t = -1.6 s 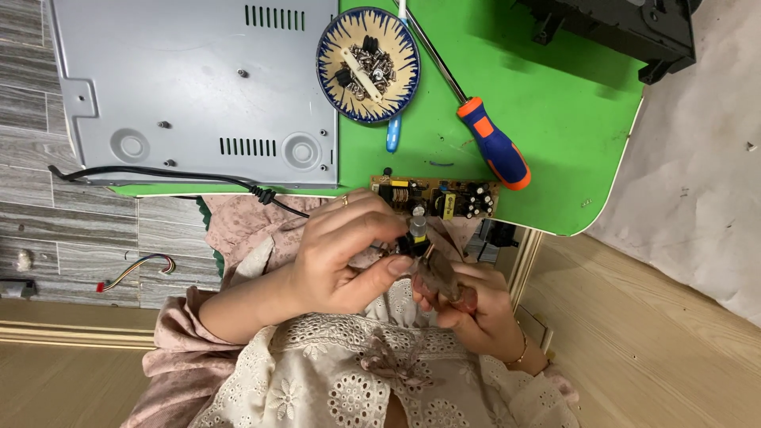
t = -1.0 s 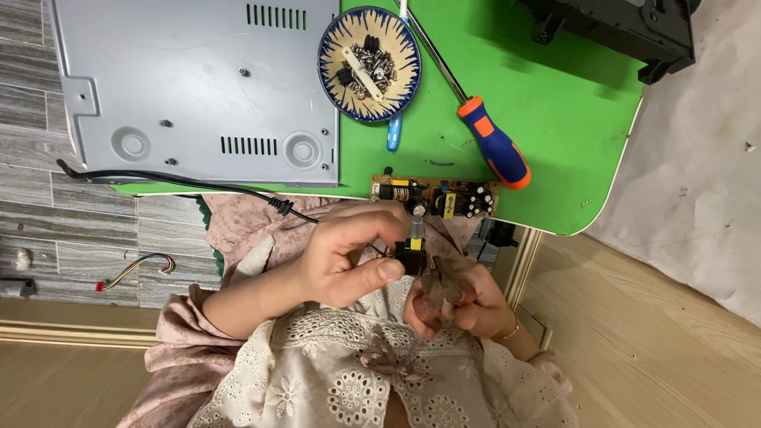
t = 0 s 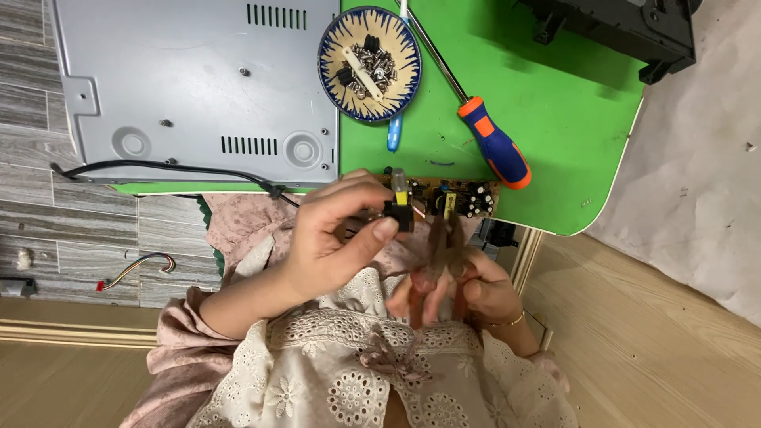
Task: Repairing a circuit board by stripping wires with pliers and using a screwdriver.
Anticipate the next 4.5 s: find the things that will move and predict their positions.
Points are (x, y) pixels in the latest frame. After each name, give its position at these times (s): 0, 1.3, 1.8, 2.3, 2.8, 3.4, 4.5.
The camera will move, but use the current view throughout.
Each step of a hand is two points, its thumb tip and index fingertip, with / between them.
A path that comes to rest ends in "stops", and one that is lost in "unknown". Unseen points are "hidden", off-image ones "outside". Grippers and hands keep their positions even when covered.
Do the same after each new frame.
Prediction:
red-handled pliers: (441, 264) (471, 254) (468, 262) (465, 254) (467, 249) (448, 267) (478, 230)
black switch housing: (398, 215) (398, 234) (392, 249) (397, 234) (395, 222) (398, 236) (412, 219)
yellow switch plunger with grey tip: (401, 190) (417, 247) (411, 266) (410, 254) (402, 239) (420, 240) (415, 240)
small metal bracket: (419, 212) hidden (400, 272) hidden hidden hidden hidden
black power cord: (190, 169) (184, 158) (177, 161) (170, 160) (170, 156) (170, 157) (179, 182)
left hand: (395, 220)/(403, 215) (391, 233)/(406, 219) (389, 256)/(390, 235) (386, 234)/(398, 217) (384, 210)/(403, 199) (398, 245)/(400, 213) (419, 193)/(398, 238)
right hand: (481, 291)/(426, 314) (479, 278)/(456, 274) (469, 289)/(470, 270) (464, 274)/(468, 243) (458, 266)/(473, 237) (450, 288)/(442, 298) (482, 242)/(510, 227)

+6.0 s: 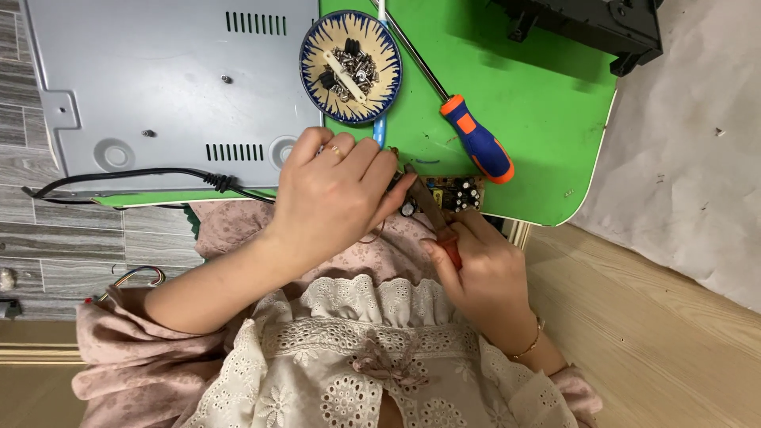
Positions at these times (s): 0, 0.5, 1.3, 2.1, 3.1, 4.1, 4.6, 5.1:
red-handled pliers: (441, 231) (439, 233) (442, 232) (446, 228) (437, 238) (437, 258) (444, 262) (440, 249)
black switch housing: (396, 180) (401, 180) hidden (424, 159) (400, 162) (403, 190) (409, 195) (385, 166)
yellow switch plunger with grey tip: hidden hidden hidden hidden hidden (414, 207) (422, 212) (404, 165)
small metal bracket: hidden hidden hidden (426, 142) (412, 171) (416, 188) (418, 190) (408, 153)
black power cord: (155, 170) (150, 171) (148, 173) (159, 165) (169, 167) (184, 171) (188, 170) (178, 165)
left hand: (414, 167)/(383, 169) (412, 182)/(386, 168) (421, 164)/(389, 155) (424, 155)/(398, 155) (405, 155)/(403, 191) (390, 172)/(374, 217) (396, 177)/(380, 217) (392, 176)/(402, 152)
right hand: (422, 243)/(446, 247) (427, 247)/(443, 258) (442, 258)/(453, 269) (430, 245)/(443, 252) (425, 257)/(439, 271) (481, 265)/(458, 305) (493, 255)/(465, 305) (468, 265)/(429, 301)

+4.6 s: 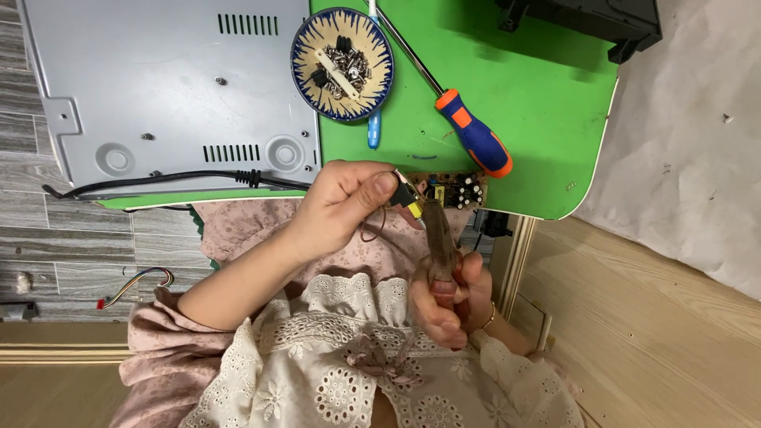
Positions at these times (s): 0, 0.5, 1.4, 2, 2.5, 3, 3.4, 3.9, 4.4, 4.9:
red-handled pliers: (441, 259) (434, 246) (548, 159) (528, 129) stops
black switch housing: (402, 193) (375, 165) (300, 163) (265, 177) (278, 187) (276, 194) (270, 195) (293, 195) (300, 185) (293, 180)
yellow switch plunger with grey tip: (415, 209) (394, 163) (326, 171) (289, 184) (302, 194) (300, 201) (296, 202) (319, 201) (325, 189) (320, 178)
small metal bracket: (415, 188) (401, 152) (443, 148) (443, 148) (443, 148) (443, 148) (443, 148) hidden hidden hidden
black power cord: (181, 175) (170, 170) (157, 167) (173, 165) (189, 162) (193, 163) (178, 166) (166, 165) (156, 163) (140, 168)
left hand: (388, 176)/(373, 216) (383, 174)/(392, 150) (325, 182)/(321, 147) (286, 195)/(270, 165) (296, 204)/(279, 174) (298, 213)/(280, 183) (296, 212)/(277, 182) (316, 213)/(302, 183) (323, 202)/(314, 173) (318, 195)/(301, 165)
right hand: (489, 251)/(464, 302) (462, 261)/(425, 298) (521, 185)/(543, 189) (477, 161)/(492, 155) (440, 194)/(445, 181) (491, 264)/(486, 245) (520, 266)/(515, 248) (439, 141)/(447, 136) outside (520, 184)/(553, 146)

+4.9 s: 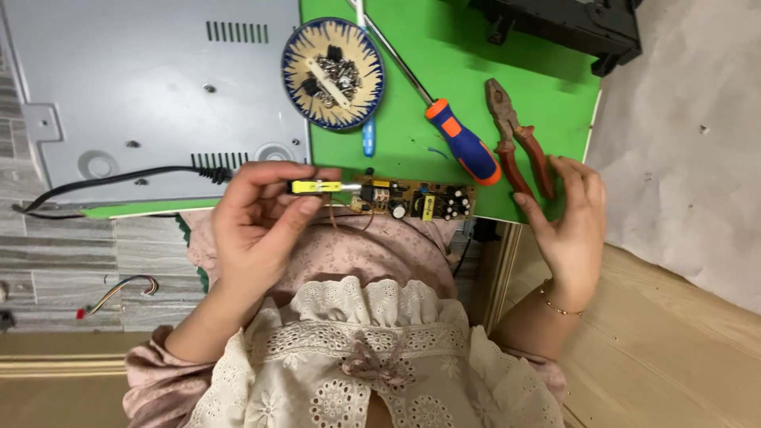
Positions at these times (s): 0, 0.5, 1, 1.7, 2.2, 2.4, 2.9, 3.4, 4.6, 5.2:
black switch housing: (296, 188) (343, 219) (358, 245) (364, 252) (367, 256) (365, 242) (365, 228) (350, 201) (377, 233) (349, 152)
yellow switch plunger with grey tip: (323, 187) (374, 216) (387, 249) (392, 251) (397, 257) (394, 248) (390, 231) (432, 210) (423, 220) (412, 214)
brown circuit board: (414, 199) (430, 203) (423, 201) (409, 200) stops
black power cord: (143, 174) (162, 169) (160, 178) (151, 181) (152, 181) (154, 181) (162, 181) stops
left hand: (320, 203)/(305, 173) (352, 227)/(346, 208) (364, 251)/(369, 231) (380, 260)/(380, 235) (377, 261)/(382, 238) (379, 253)/(376, 228) (370, 239)/(370, 217) (342, 204)/(349, 186) (362, 241)/(384, 224) (382, 223)/(368, 171)
right hand: (519, 196)/(553, 160) (520, 186)/(546, 164) (406, 262)/(415, 240) (406, 255)/(413, 241) (415, 259)/(421, 250) (412, 257)/(420, 247) (410, 239)/(410, 229) (462, 219)/(446, 218) (454, 216)/(435, 233) (444, 217)/(430, 221)

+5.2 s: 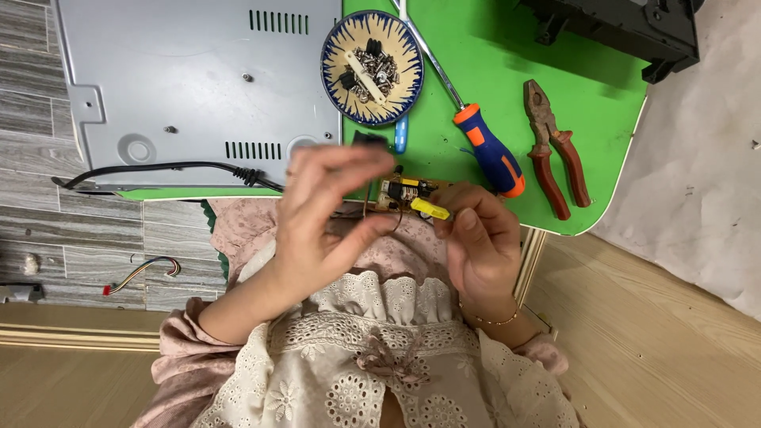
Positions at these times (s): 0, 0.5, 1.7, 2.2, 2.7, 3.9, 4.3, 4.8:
black switch housing: (371, 143) (375, 159) (375, 159) (368, 164) (363, 168) (398, 214) stops
yellow switch plunger with grey tip: (430, 209) (408, 256) (413, 250) (454, 221) (453, 220) (433, 240) (444, 239) (441, 229)
left hand: (400, 217)/(388, 163) (403, 257)/(407, 245) (406, 252)/(401, 246) (381, 189)/(364, 146) (368, 175)/(361, 157) (381, 222)/(393, 205) (385, 225)/(398, 210) (389, 221)/(399, 206)
right hand: (464, 214)/(449, 217) (395, 297)/(412, 221) (387, 266)/(417, 224) (422, 246)/(460, 197) (425, 246)/(460, 198) (421, 278)/(427, 210) (438, 261)/(431, 213) (430, 241)/(448, 225)

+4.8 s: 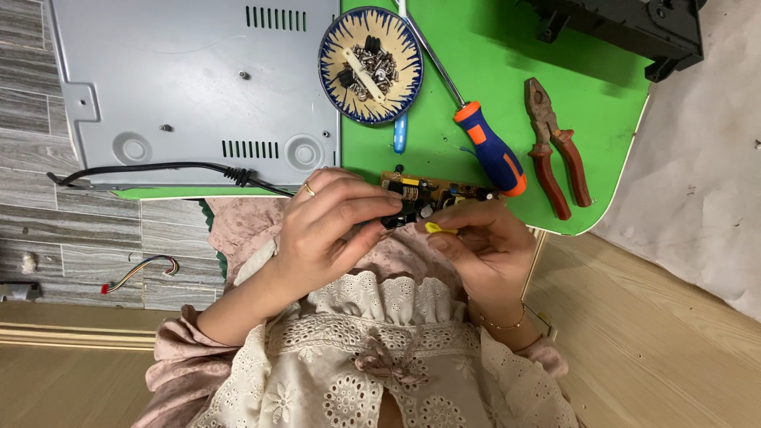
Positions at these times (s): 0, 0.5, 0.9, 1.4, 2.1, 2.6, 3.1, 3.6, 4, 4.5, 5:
red-handled pliers: (552, 141) (552, 141) (552, 141) (552, 141) (552, 141) (552, 141) (552, 141) (552, 141) (550, 141) (486, 240) (428, 322)
black switch housing: (401, 215) (383, 211) (387, 216) (379, 220) (379, 210) (374, 202) (385, 208) (373, 210) (372, 219) (371, 214) (365, 215)
yellow switch plunger with grey tip: (439, 228) (429, 225) (423, 227) (406, 228) (424, 203) (433, 112) stops
left hand: (387, 220)/(396, 205) (389, 218)/(391, 198) (378, 210)/(403, 188) (369, 203)/(392, 194) (370, 198)/(379, 186) (363, 198)/(371, 176) (372, 207)/(378, 186) (364, 199)/(374, 183) (357, 219)/(354, 206) stops
right hand: (428, 240)/(447, 225) (444, 231)/(460, 207) (441, 232)/(458, 218) (416, 233)/(421, 218) (435, 202)/(446, 196) (429, 182)/(429, 169) (398, 209)/(397, 219) (502, 160)/(526, 137) (534, 168)/(551, 167) (475, 277)/(461, 243) (434, 359)/(400, 345)

